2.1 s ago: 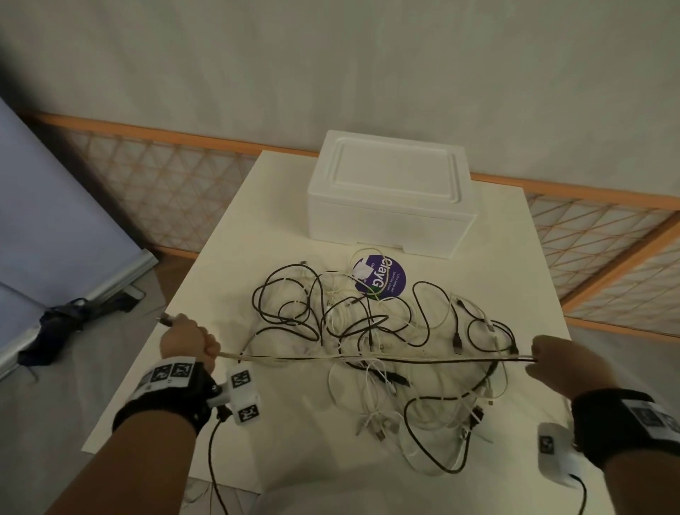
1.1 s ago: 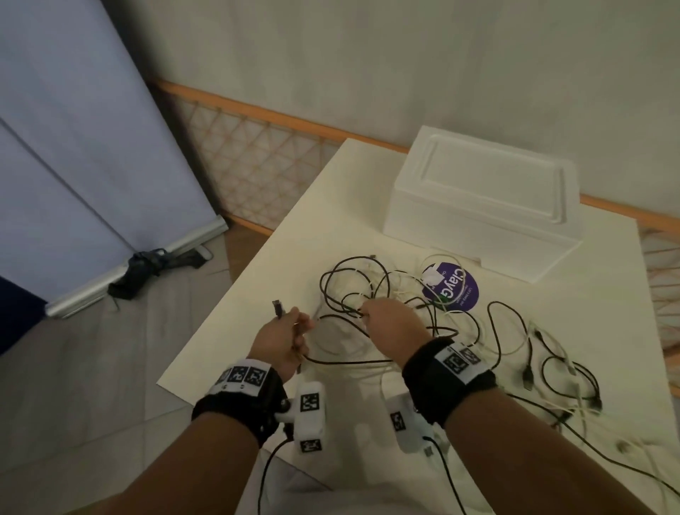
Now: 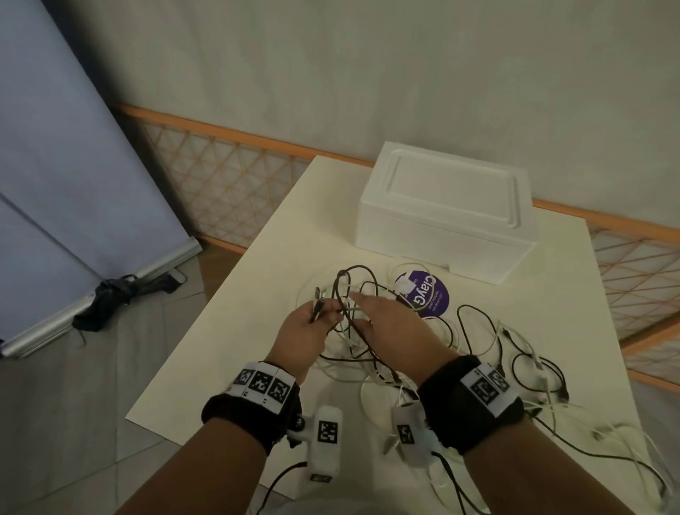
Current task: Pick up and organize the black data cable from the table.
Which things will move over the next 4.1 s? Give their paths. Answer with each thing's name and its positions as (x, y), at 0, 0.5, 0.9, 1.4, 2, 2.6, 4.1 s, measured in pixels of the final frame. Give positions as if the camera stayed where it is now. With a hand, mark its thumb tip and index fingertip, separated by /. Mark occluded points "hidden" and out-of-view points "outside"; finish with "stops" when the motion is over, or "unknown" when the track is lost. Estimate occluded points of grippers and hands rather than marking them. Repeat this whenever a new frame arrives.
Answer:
bunch of black and white data cables: (322, 324) (323, 305) (309, 285) (334, 290) (296, 322) (311, 291) (369, 305)
black data cable: (354, 295) (361, 295) (360, 297) (370, 285) (360, 300) (369, 292) (393, 327)
left hand: (331, 312)/(341, 308) (339, 304)/(350, 299) (321, 286)/(324, 280) (340, 276)/(349, 287) (262, 257)/(251, 269) (308, 274)/(303, 288) (365, 308)/(372, 306)
right hand: (355, 318)/(349, 292) (378, 309)/(366, 306) (368, 291)/(366, 297) (349, 310)/(352, 317) (394, 309)/(406, 318) (407, 294)/(410, 298) (386, 287)/(377, 285)

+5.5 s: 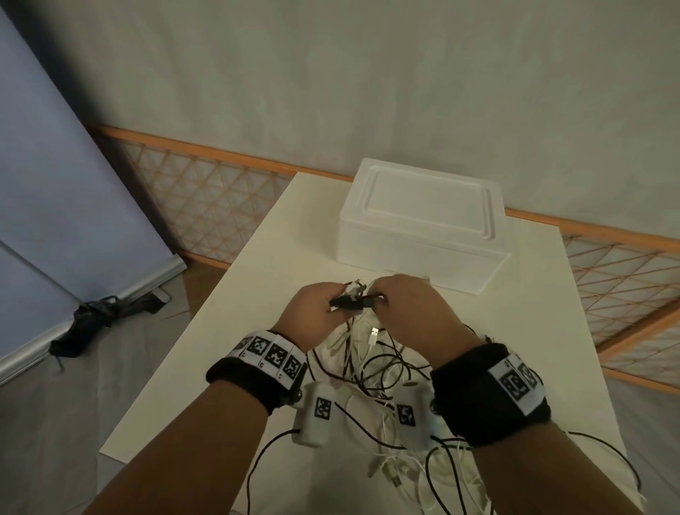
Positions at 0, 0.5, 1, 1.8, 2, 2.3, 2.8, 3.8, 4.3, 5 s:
bunch of black and white data cables: (354, 306) (312, 310) (348, 301) (299, 341) (298, 338) (280, 316) (263, 324) (339, 319) (304, 281) (372, 285)
black data cable: (377, 361) (408, 248) hidden hidden hidden hidden hidden hidden hidden hidden
left hand: (356, 309)/(352, 312) (317, 308)/(310, 313) (344, 298)/(343, 301) (291, 276)/(283, 294) (298, 259)/(291, 292) (259, 249)/(255, 283) (186, 260)/(190, 283) (316, 309)/(312, 314) (258, 271)/(267, 245) (285, 261)/(284, 266)
right hand: (379, 294)/(373, 298) (496, 210)/(489, 206) (356, 296)/(359, 278) (527, 251)/(592, 265) (328, 315)/(363, 247) (280, 321)/(281, 297) (307, 339)/(321, 337) (365, 320)/(381, 319) (382, 327)/(403, 328) (449, 315)/(473, 323)

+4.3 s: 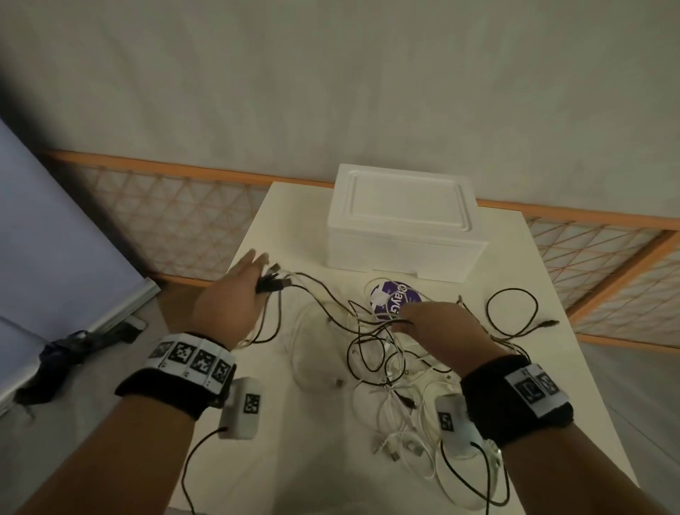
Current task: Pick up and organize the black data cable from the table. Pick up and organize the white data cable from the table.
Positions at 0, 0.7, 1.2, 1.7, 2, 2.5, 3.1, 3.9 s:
bunch of black and white data cables: (308, 292) (375, 288) (291, 227) (291, 198) (227, 125) (342, 233) (339, 217) (335, 171)
left hand: (262, 288)/(266, 261) (289, 275)/(288, 280) (239, 224)/(245, 217) (250, 173)/(257, 165) (168, 90)/(189, 103) (342, 219)/(337, 233) (330, 207)/(317, 218) (322, 144)/(304, 160)
right hand: (388, 326)/(407, 324) (448, 306)/(469, 311) (421, 346)/(427, 328) (374, 315)/(381, 306) (417, 309)/(430, 319) (391, 275)/(388, 278) (430, 277)/(425, 290) (402, 218)/(395, 239)

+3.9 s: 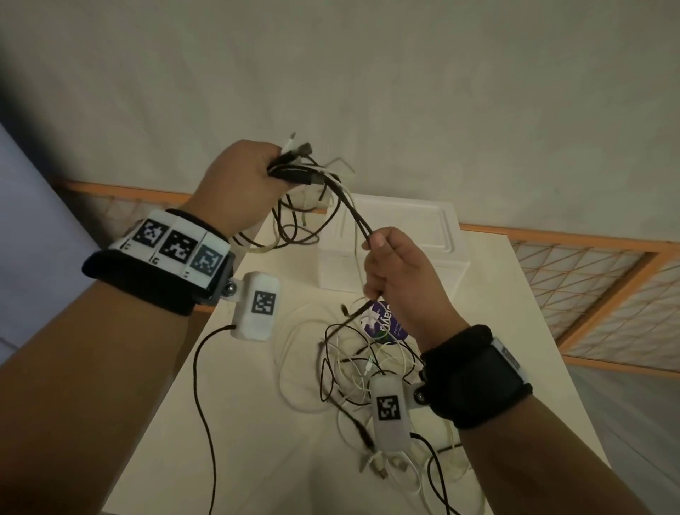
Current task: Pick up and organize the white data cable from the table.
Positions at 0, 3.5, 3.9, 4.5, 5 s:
bunch of black and white data cables: (313, 196) (353, 301) (344, 286) hidden hidden
left hand: (303, 174)/(287, 187) (367, 297)/(366, 253) (359, 230)/(363, 233) unknown
right hand: (373, 236)/(367, 254) (384, 255)/(374, 269) (345, 243)/(344, 255) unknown

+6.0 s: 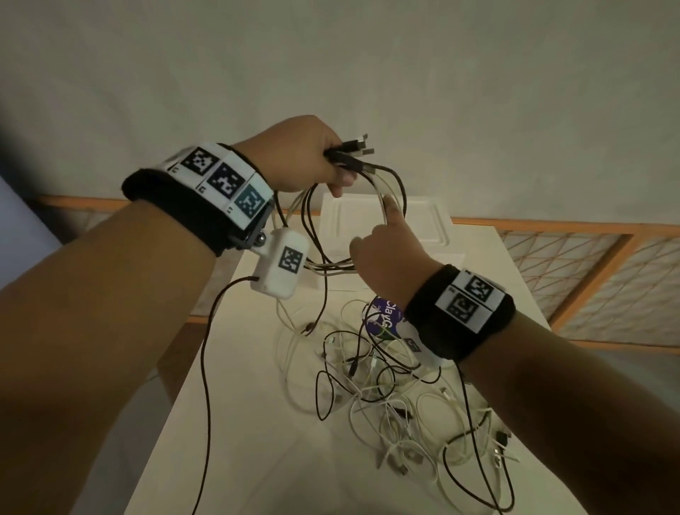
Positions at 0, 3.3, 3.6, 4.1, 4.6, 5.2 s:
bunch of black and white data cables: (345, 207) (488, 141) (434, 284) (387, 337) (405, 456) (412, 406)
left hand: (355, 177)/(350, 181) (352, 144)/(360, 155) (421, 287)/(399, 288) (359, 267)/(364, 305) (335, 374)/(326, 397) (388, 350)/(408, 354)
right hand: (367, 263)/(370, 258) outside (662, 360)/(671, 367) (395, 356)/(411, 359) (439, 460)/(462, 448) (405, 377)/(394, 364)

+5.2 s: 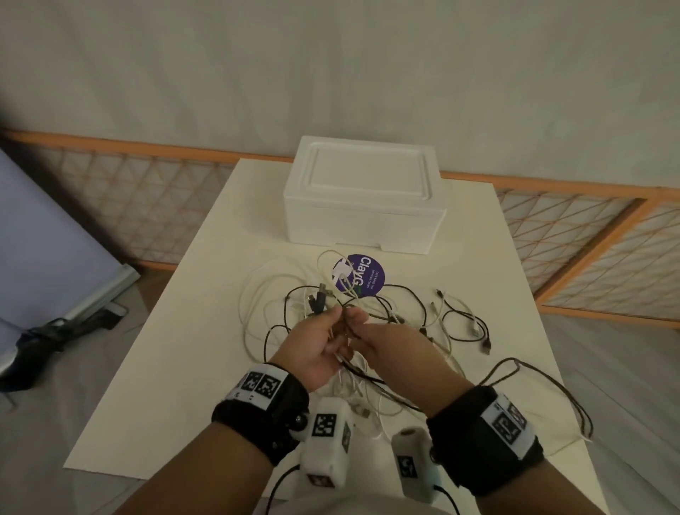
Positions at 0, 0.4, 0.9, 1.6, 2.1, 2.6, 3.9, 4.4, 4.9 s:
bunch of black and white data cables: (356, 366) (357, 347) (338, 342) (302, 327) (309, 319) (307, 327) (301, 342) (317, 361) (354, 403)
left hand: (339, 308)/(360, 314) (316, 282)/(330, 280) (328, 288)/(337, 289) (303, 286)/(319, 293) (303, 282)/(321, 278) (291, 289)/(299, 301) (282, 277)/(266, 301) (231, 287)/(224, 325) (249, 306)/(236, 336)
right hand: (351, 336)/(344, 322) (385, 370)/(383, 370) (334, 308)/(330, 295) (311, 319)/(297, 312) (330, 310)/(314, 304) (312, 313)/(326, 326) (275, 361)/(290, 322) (370, 354)/(407, 375) (459, 404)/(473, 418)

